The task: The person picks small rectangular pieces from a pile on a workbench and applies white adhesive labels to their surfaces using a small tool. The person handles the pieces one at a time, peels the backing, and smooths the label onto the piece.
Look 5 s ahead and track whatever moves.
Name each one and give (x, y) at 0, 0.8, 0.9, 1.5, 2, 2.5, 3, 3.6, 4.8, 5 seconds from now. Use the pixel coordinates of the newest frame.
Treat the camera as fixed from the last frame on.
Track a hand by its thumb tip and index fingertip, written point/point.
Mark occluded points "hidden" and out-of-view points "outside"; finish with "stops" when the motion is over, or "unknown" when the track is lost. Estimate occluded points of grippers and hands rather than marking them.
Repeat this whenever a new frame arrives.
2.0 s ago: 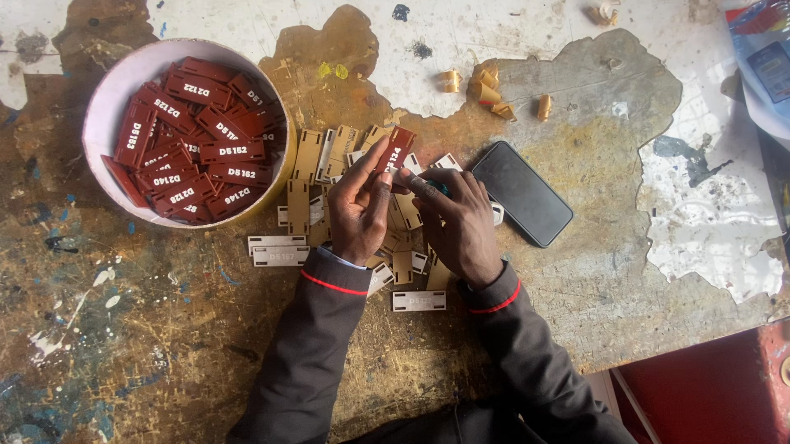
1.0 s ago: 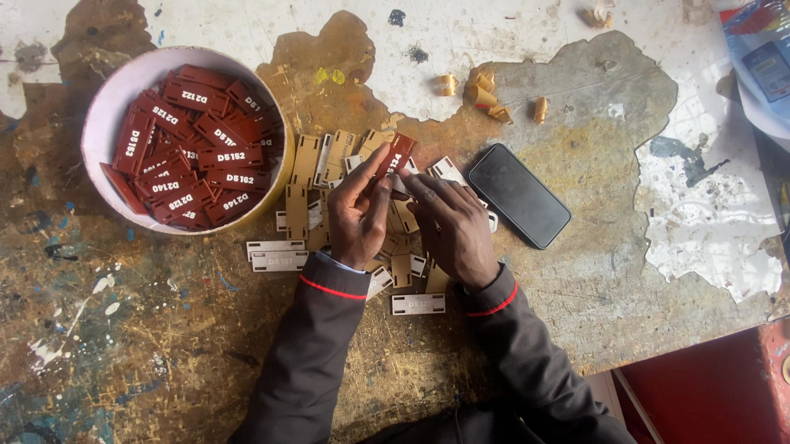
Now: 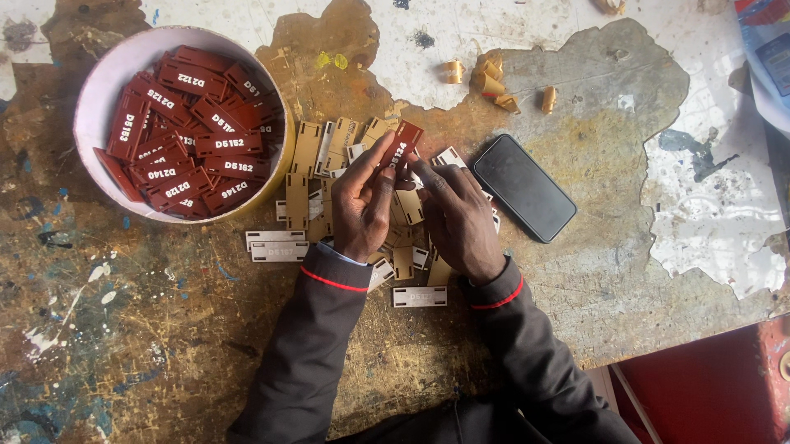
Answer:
dark red tag marked D5 134: (400, 148) (400, 154) (402, 155) (401, 154) (379, 148) (371, 151) (369, 156) (368, 157) (362, 140) (362, 140)
teal utility knife: (444, 191) (444, 197) (446, 200) (446, 204) (440, 208) (438, 207) (439, 206) (439, 207) (457, 199) (455, 199)
left hand: (382, 168)/(387, 133) (384, 169)/(390, 136) (383, 167)/(393, 135) (380, 167)/(394, 135) (379, 161)/(374, 129) (377, 167)/(366, 132) (374, 169)/(368, 135) (374, 171)/(371, 141) (373, 159)/(359, 124) (358, 151)/(357, 126)
right hand: (424, 190)/(411, 159) (414, 201)/(406, 164) (418, 204)/(411, 162) (422, 213)/(407, 166) (425, 211)/(410, 176) (424, 207)/(413, 176) (421, 205)/(413, 176) (422, 204)/(413, 179) (440, 200)/(437, 162) (437, 199)/(435, 161)

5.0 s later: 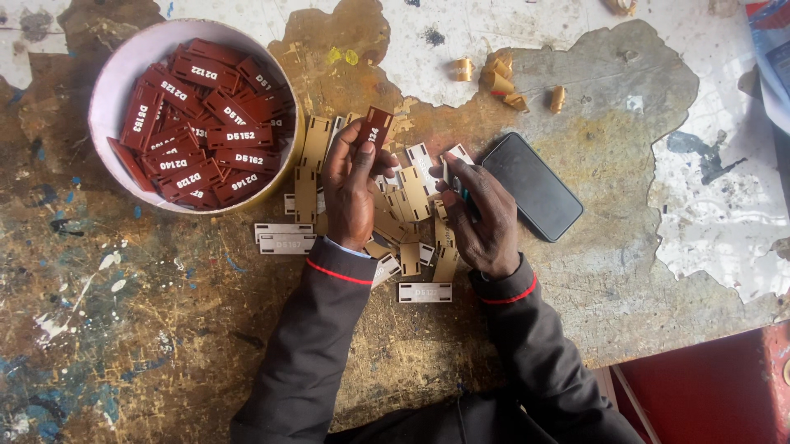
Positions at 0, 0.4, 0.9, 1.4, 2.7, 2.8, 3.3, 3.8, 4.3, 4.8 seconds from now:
dark red tag marked D5 134: (372, 136) (374, 135) (386, 143) (403, 153) (417, 152) stops
teal utility knife: (464, 195) (464, 193) (449, 189) (457, 184) (468, 188) stops
left hand: (368, 146)/(367, 121) (379, 156)/(368, 117) (389, 159)/(384, 124) (401, 166)/(405, 129) (408, 170)/(413, 135) stops
right hand: (446, 194)/(446, 156) (446, 192)/(445, 154) (426, 191)/(435, 154) (423, 186)/(427, 171) (431, 181)/(432, 165) (432, 180)/(432, 163) (437, 179)/(437, 161) (435, 180)/(436, 164) (435, 180)/(436, 163) (441, 175)/(446, 159)

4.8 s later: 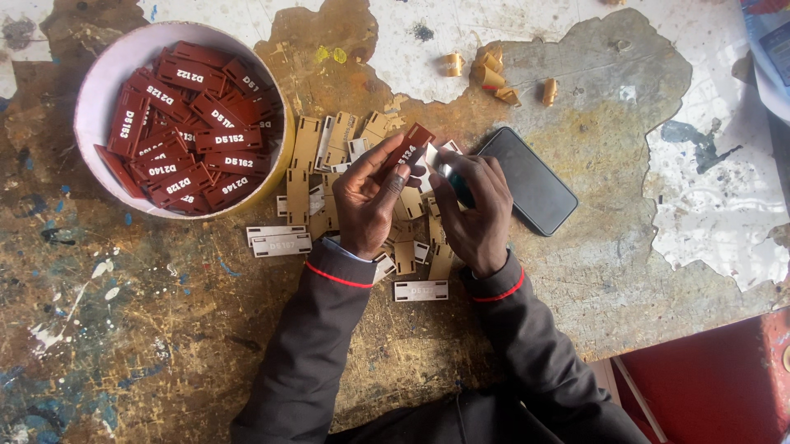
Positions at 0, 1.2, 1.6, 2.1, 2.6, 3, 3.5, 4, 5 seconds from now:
dark red tag marked D5 134: (407, 150) (384, 142) (404, 153) stops
left hand: (404, 168)/(399, 135) (382, 158)/(373, 127) (399, 165)/(395, 133) (404, 168)/(398, 134) (400, 170)/(400, 134) (402, 170)/(402, 136) (404, 169)/(405, 136) stops
right hand: (431, 173)/(436, 157) (428, 181)/(423, 168) stops

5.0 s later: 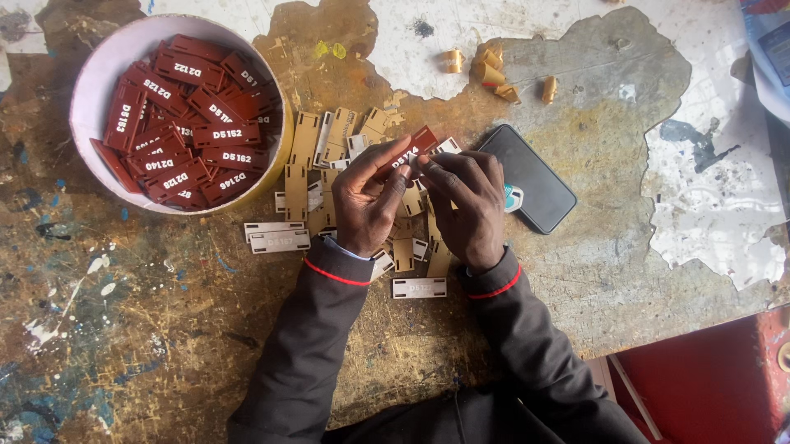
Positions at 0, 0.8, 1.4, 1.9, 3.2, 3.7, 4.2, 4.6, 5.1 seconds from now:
dark red tag marked D5 134: (407, 153) (384, 136) (381, 136) (384, 138) (403, 154) stops
teal utility knife: (464, 180) (451, 200) (450, 204) (455, 191) (461, 182) (467, 183) stops
left hand: (404, 164)/(405, 138) (381, 161)/(376, 122) (381, 160)/(370, 120) (392, 170)/(375, 121) (408, 167)/(400, 136) (413, 168)/(406, 136) (413, 168)/(406, 135) (414, 168)/(407, 138) (413, 169)/(407, 142)
right hand: (425, 174)/(418, 160) (411, 191)/(403, 178) (422, 189)/(410, 176) (433, 182)/(419, 176) (425, 176)/(426, 164) stops

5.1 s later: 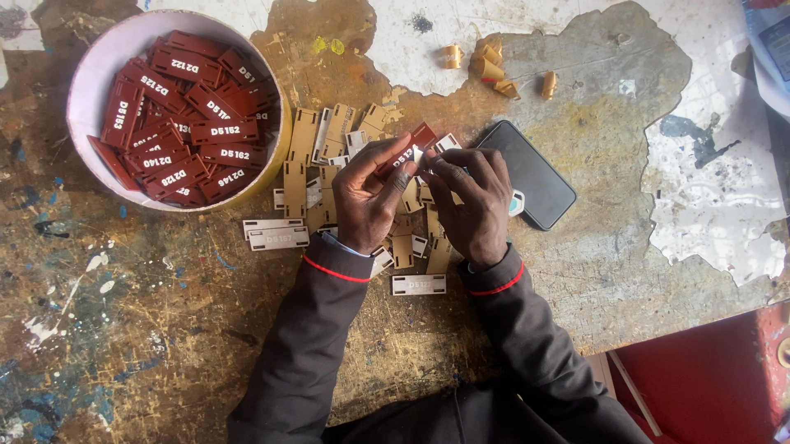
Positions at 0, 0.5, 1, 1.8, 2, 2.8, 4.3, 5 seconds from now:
dark red tag marked D5 134: (406, 150) (407, 151) (405, 151) (405, 151) (405, 151) (401, 151) (377, 136) (407, 124)
teal utility knife: (467, 179) (466, 181) (465, 181) (465, 180) (465, 180) (469, 175) (425, 210) (472, 164)
left hand: (412, 165)/(405, 137) (413, 164)/(406, 138) (413, 163)/(406, 136) (412, 164)/(403, 135) (412, 164)/(405, 134) (408, 162)/(401, 132) (378, 148)/(369, 115) (401, 136)/(403, 106)
right hand: (427, 170)/(426, 160) (425, 169)/(426, 160) (425, 170)/(428, 160) (425, 171)/(426, 158) (425, 172)/(426, 158) (439, 166)/(438, 158) (407, 214)/(396, 205) (444, 139)/(435, 137)

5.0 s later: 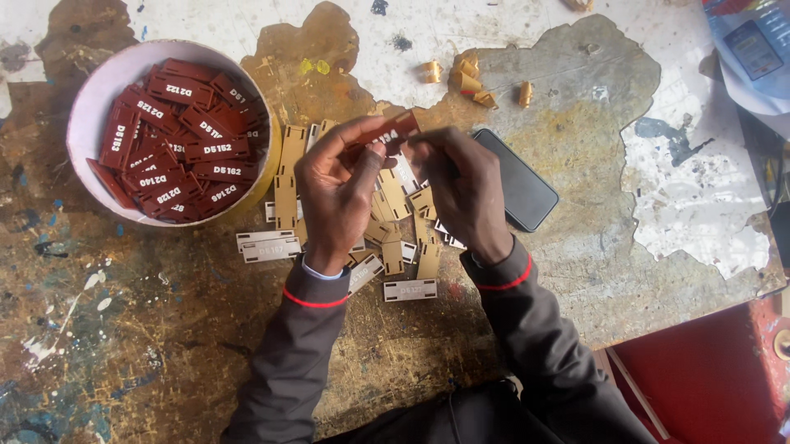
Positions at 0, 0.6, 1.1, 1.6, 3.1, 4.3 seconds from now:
dark red tag marked D5 134: (384, 134) (379, 141) (360, 135) (371, 138) (377, 141) (387, 135)
teal utility knife: (447, 169) (435, 174) (430, 174) (444, 160) (451, 161) (444, 190)
left hand: (379, 146)/(379, 118) (376, 147)/(384, 118) (368, 146)/(360, 113) (374, 147)/(375, 112) (378, 148)/(380, 117) (366, 145)/(365, 107)
right hand: (419, 146)/(412, 146) (392, 131)/(389, 128) (435, 134)/(416, 124) (408, 148)/(428, 142) (413, 143)/(427, 136) (416, 143)/(422, 144)

